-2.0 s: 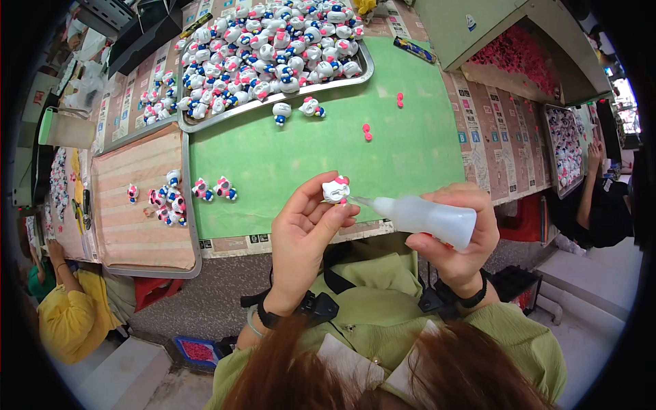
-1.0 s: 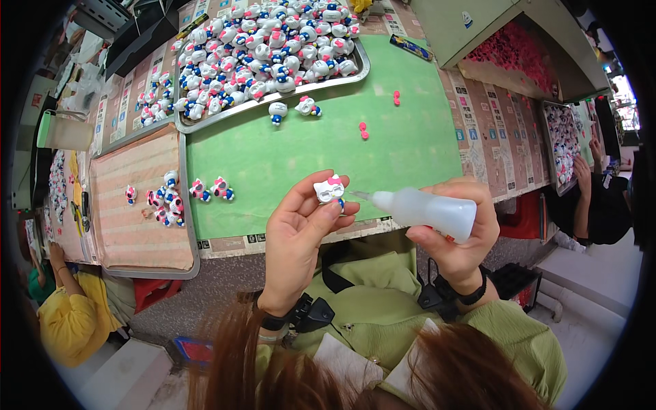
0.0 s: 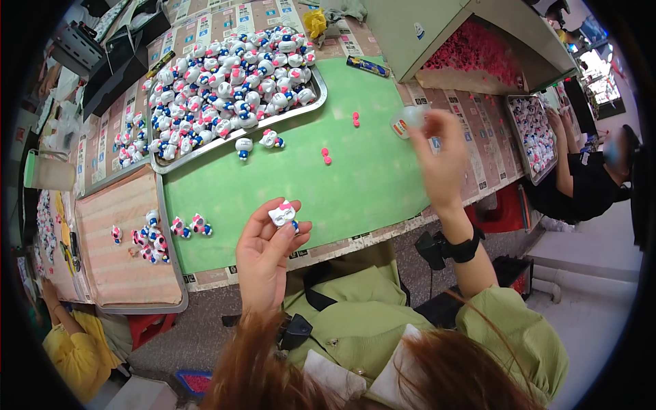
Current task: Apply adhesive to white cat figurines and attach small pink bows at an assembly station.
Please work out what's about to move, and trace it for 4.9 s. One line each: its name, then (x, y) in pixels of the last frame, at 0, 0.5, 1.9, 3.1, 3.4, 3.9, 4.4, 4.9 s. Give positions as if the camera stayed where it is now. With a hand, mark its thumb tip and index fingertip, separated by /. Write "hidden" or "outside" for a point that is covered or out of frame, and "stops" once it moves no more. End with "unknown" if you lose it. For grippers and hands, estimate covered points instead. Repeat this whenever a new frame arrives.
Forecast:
white cat figurine: (284, 215) (308, 226) (316, 222) (318, 230) (316, 235) (316, 227) (315, 215) (236, 208)
tiny pink sunglasses: (356, 120) (356, 122) (325, 223) (324, 228) (321, 233) (323, 227) (307, 211) (233, 205)
left hand: (288, 227)/(281, 200) (306, 237)/(304, 208) (319, 233)/(316, 203) (317, 237)/(314, 216) (317, 243)/(315, 223) (317, 241)/(311, 212) (294, 218)/(307, 197) (246, 213)/(237, 201)
right hand: (410, 132)/(424, 115) (360, 131)/(361, 125) (341, 231)/(332, 211) (335, 228)/(327, 218) (336, 234)/(326, 225) (336, 232)/(324, 211) (331, 229)/(329, 204) (369, 198)/(373, 178)

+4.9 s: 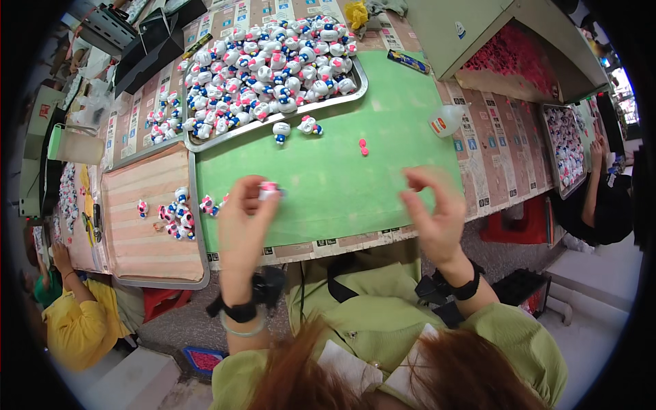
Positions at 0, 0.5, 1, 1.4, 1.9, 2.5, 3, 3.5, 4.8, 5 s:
translucent glue bottle: (446, 121) (446, 121) (452, 126) (408, 197) (405, 223) (405, 224) (412, 218) (443, 161) (419, 108) (419, 108)
white cat figurine: (271, 191) (230, 186) stops
white cat figurine: (281, 131) (275, 120) (315, 180) (329, 197) (330, 201) (329, 201) (324, 201) (319, 201) (357, 213) (356, 210)
tiny pink sunglasses: (268, 188) (228, 183) stops
tiny pink sunglasses: (364, 147) (364, 147) (364, 147) (364, 147) (364, 147) (364, 147) (364, 147) (364, 147) (353, 187) (357, 184)
left hand: (279, 197)/(271, 184) (287, 152)/(281, 135) (316, 194)/(314, 167) (325, 206)/(327, 180) (336, 215)/(330, 186) (335, 214)/(327, 185) unknown
right hand: (402, 193)/(409, 173) (428, 124)/(453, 93) (439, 137)/(437, 115) (404, 213)/(403, 184) (392, 243)/(421, 205) (390, 243)/(418, 207) (395, 237)/(425, 202) (427, 177)/(446, 152) (368, 192)/(364, 183) (369, 194)/(364, 182)

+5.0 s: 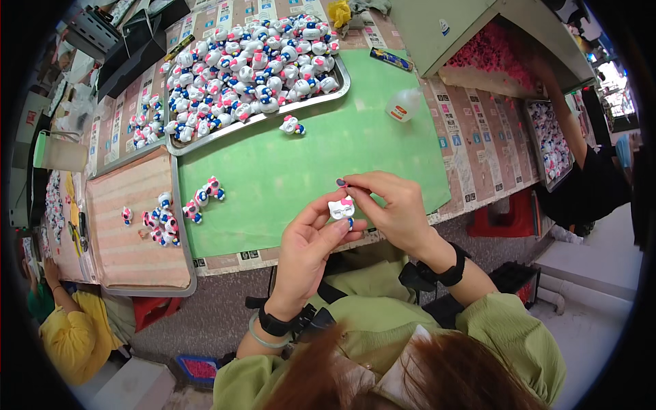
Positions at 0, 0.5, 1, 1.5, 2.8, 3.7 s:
white cat figurine: (342, 209) (334, 206) (335, 210) (346, 229) (342, 213) hidden
tiny pink sunglasses: (342, 183) (339, 205) (342, 213) (354, 229) (335, 211) hidden
left hand: (344, 223)/(345, 195) (338, 218)/(336, 191) (333, 222)/(332, 193) (345, 242)/(341, 218) (324, 221)/(329, 194) (222, 191)/(213, 178)
right hand: (355, 193)/(350, 181) (362, 212)/(352, 200) (360, 221)/(348, 197) (358, 235)/(350, 216) (348, 235)/(345, 198) (392, 176)/(402, 147)

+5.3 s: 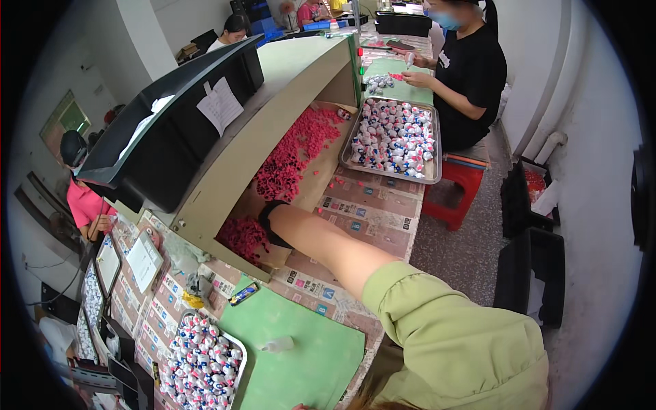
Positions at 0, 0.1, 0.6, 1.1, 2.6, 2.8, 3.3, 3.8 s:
translucent glue bottle: (279, 344) (279, 344) (279, 344) (279, 344) (279, 344) (276, 343) outside outside
bunch of tiny pink sunglasses: hidden hidden hidden (269, 173) (290, 372) stops
left hand: (302, 409)/(302, 404) (305, 404)/(305, 399) (305, 406)/(303, 402) outside/(291, 404) outside/(300, 403) stops
right hand: (228, 215)/(221, 191) (230, 213)/(226, 194) (231, 191)/(229, 182) (271, 174)/(269, 181) (283, 339)/(276, 316) (284, 345)/(275, 325) outside/(314, 402) outside/(316, 408)

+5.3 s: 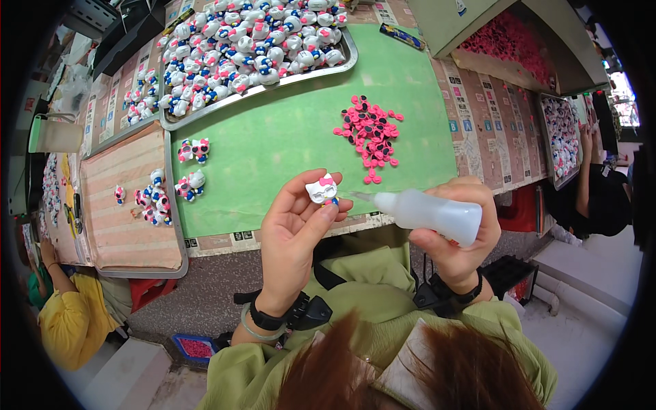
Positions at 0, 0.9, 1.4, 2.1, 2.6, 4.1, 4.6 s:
translucent glue bottle: (430, 213) (437, 115) stops
white cat figurine: (323, 191) (304, 190) (319, 192) (357, 210) (350, 205) (355, 225) (350, 211)
tiny pink sunglasses: hidden hidden (395, 163) (355, 186) (351, 208) (363, 226) (342, 207)
left hand: (331, 208)/(320, 170) (316, 203)/(305, 170) (330, 204)/(323, 173) (360, 225)/(361, 191) (355, 221)/(355, 187) (356, 240)/(350, 210) (336, 220)/(345, 190)
right hand: (403, 236)/(439, 194) (432, 122)/(450, 106) (399, 171)/(397, 157) (374, 195)/(370, 187) (373, 217)/(365, 205) (366, 237)/(365, 210) (354, 237)/(362, 192)

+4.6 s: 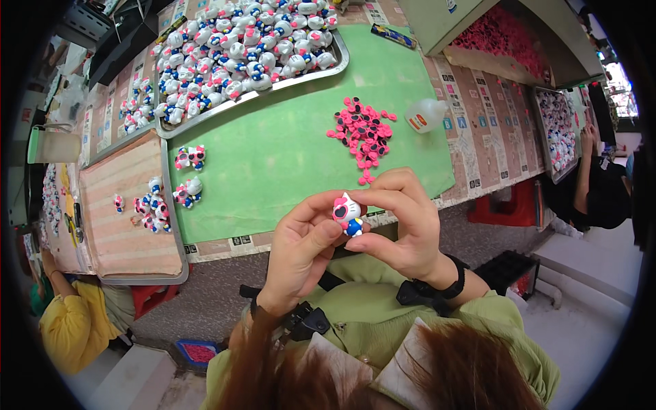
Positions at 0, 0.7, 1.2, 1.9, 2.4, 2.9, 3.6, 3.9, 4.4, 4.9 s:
translucent glue bottle: (425, 115) (429, 116) (420, 181) (417, 226) (414, 226) (422, 219) (445, 117) (440, 117) stops
white cat figurine: (347, 214) (259, 199) (206, 188) stops
white cat figurine: hidden (240, 86) (302, 191) (328, 196) (328, 197) (327, 199) (311, 194) (317, 192) (359, 208) (355, 206)
tiny pink sunglasses: (339, 210) (254, 198) (203, 190) stops
left hand: (333, 223)/(342, 193) (239, 101)/(241, 79) (320, 188)/(321, 178) (336, 214)/(326, 176) (335, 215)/(326, 177) (333, 215)/(325, 178) (317, 207)/(311, 175) (321, 205)/(315, 177) (358, 223)/(359, 189) (357, 222)/(357, 189)
right hand: (351, 240)/(358, 195) (421, 123)/(439, 95) (417, 190)/(408, 154) (392, 254)/(429, 205) (392, 250)/(426, 205) (398, 244)/(434, 200) (444, 125)/(463, 115) (406, 169)/(417, 157) (381, 180)/(379, 175) (376, 191)/(375, 178)

